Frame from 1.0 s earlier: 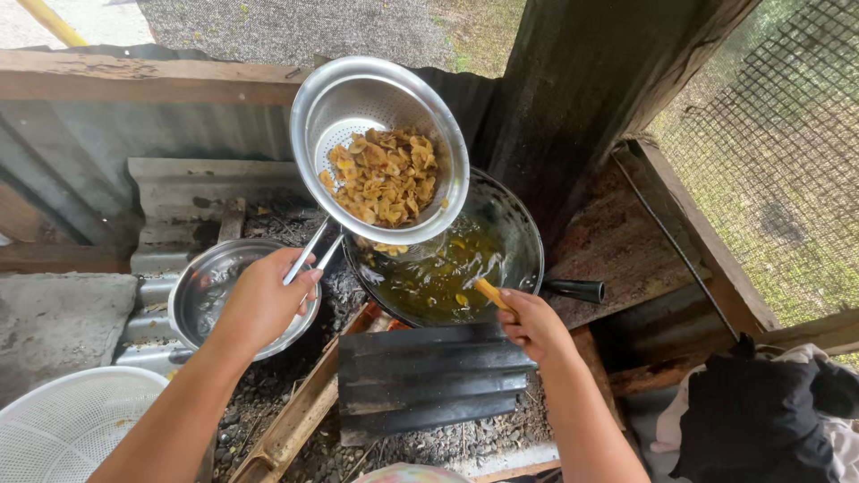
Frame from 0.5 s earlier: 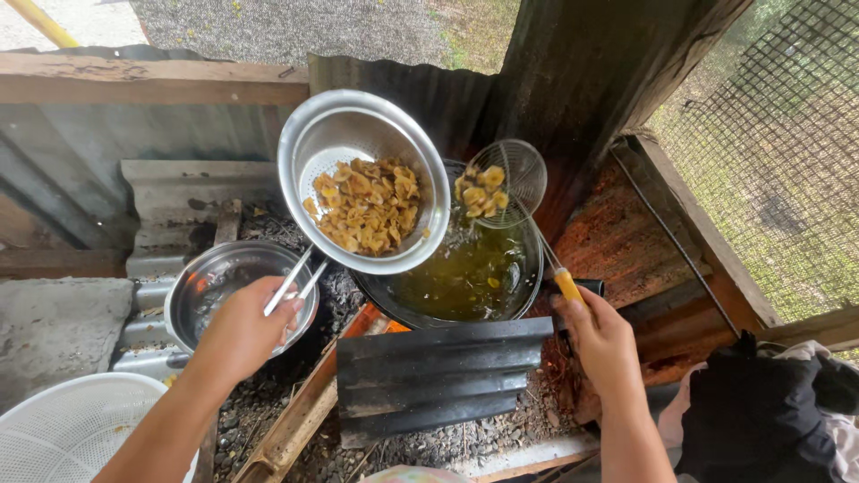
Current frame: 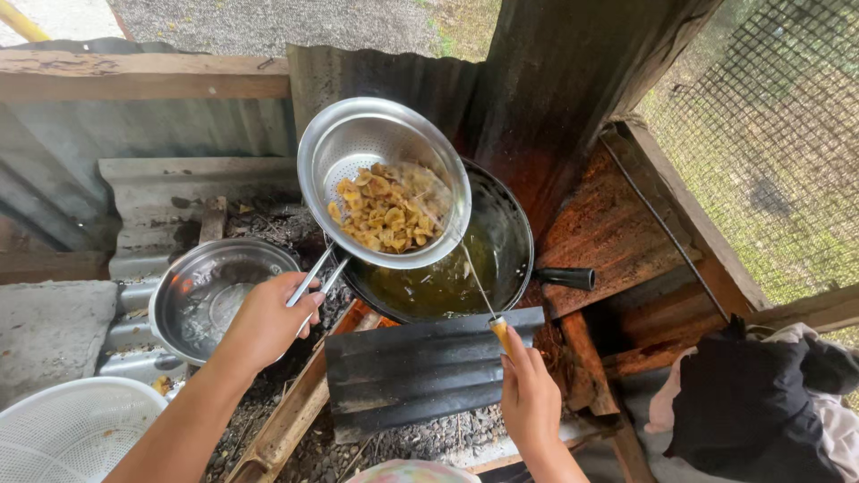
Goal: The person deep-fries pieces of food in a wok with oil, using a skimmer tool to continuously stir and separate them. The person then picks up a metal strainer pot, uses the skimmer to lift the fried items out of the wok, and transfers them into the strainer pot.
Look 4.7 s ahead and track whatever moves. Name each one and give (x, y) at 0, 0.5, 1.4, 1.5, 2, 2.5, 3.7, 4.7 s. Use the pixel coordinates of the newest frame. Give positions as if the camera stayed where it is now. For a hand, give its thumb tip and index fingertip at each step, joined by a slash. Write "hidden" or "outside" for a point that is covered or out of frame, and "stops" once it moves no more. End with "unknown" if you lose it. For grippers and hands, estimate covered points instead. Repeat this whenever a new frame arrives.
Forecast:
metal strainer pot: (384, 184) (379, 156) (366, 143) (364, 140) (362, 151) (356, 155) (350, 144) (340, 158)
wire skimmer with wooden handle: (459, 241) (549, 232) (496, 231) (482, 238) (510, 218) (457, 290) (424, 247) (459, 256)
left hand: (318, 300)/(318, 292) (317, 279)/(317, 271) (306, 276)/(306, 263) (306, 276)/(306, 263) (298, 287)/(300, 277) (291, 293)/(291, 283) (287, 283)/(290, 273) (278, 297)/(279, 284)
right hand: (506, 360)/(508, 327) (572, 328)/(584, 303) (530, 290)/(535, 272) (514, 285)/(518, 271) (568, 297)/(564, 283) (535, 346)/(519, 337) (489, 282)/(479, 275) (535, 315)/(523, 303)

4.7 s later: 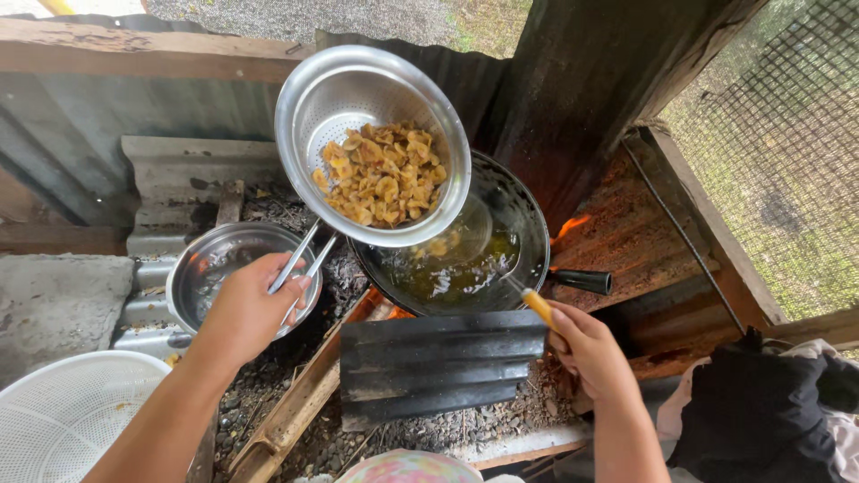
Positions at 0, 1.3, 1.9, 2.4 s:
metal strainer pot: (373, 148) (407, 189) (382, 149) (352, 126)
wire skimmer with wooden handle: (481, 252) (510, 230) (520, 266) (486, 222)
left hand: (306, 283)/(306, 269) (335, 305)/(335, 294) (312, 285)/(311, 273) (294, 277)/(295, 264)
right hand: (556, 315)/(542, 303) (551, 362)/(558, 327) (570, 343)/(576, 324) (541, 298)/(538, 284)

